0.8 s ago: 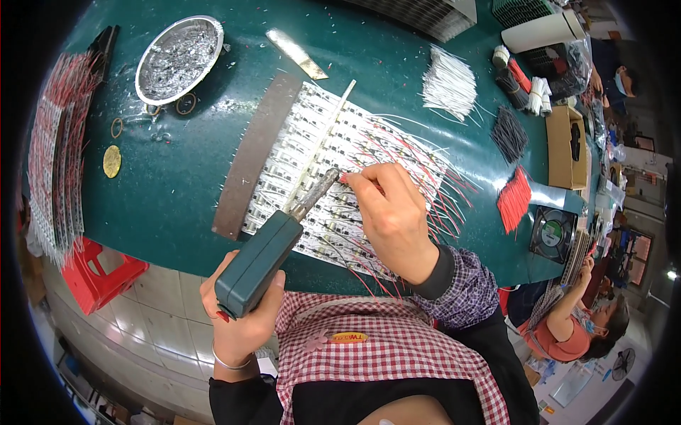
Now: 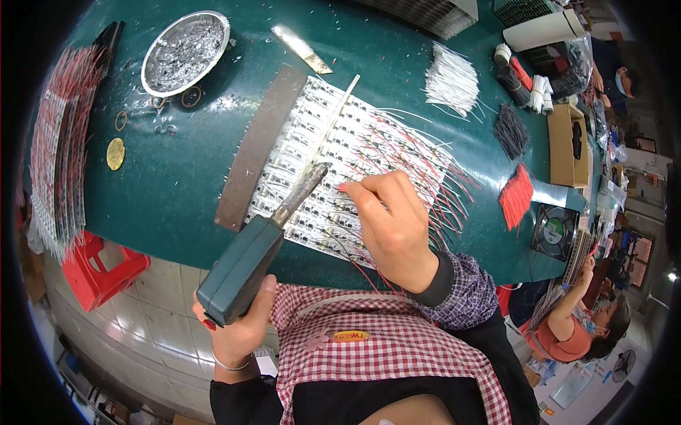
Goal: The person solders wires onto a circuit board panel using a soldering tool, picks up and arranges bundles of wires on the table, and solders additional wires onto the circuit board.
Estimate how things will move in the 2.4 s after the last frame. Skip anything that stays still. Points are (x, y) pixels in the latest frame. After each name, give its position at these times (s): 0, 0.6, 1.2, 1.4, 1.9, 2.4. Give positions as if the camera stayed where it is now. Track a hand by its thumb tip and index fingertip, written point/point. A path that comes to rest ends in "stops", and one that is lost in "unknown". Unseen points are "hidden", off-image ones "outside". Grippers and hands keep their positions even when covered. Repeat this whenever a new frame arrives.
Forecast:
dark green soldering gun: (250, 260) (263, 259) (251, 267) (246, 270) (254, 275) (260, 273)
left hand: (269, 279)/(256, 266) (273, 277)/(264, 264) (267, 284)/(257, 271) (265, 287)/(252, 273) (265, 291)/(257, 277) (268, 289)/(259, 280)
right hand: (362, 203)/(352, 186) (361, 204)/(350, 184) (362, 201)/(351, 182) (359, 207)/(351, 190) (354, 211)/(344, 198) (354, 211)/(344, 197)

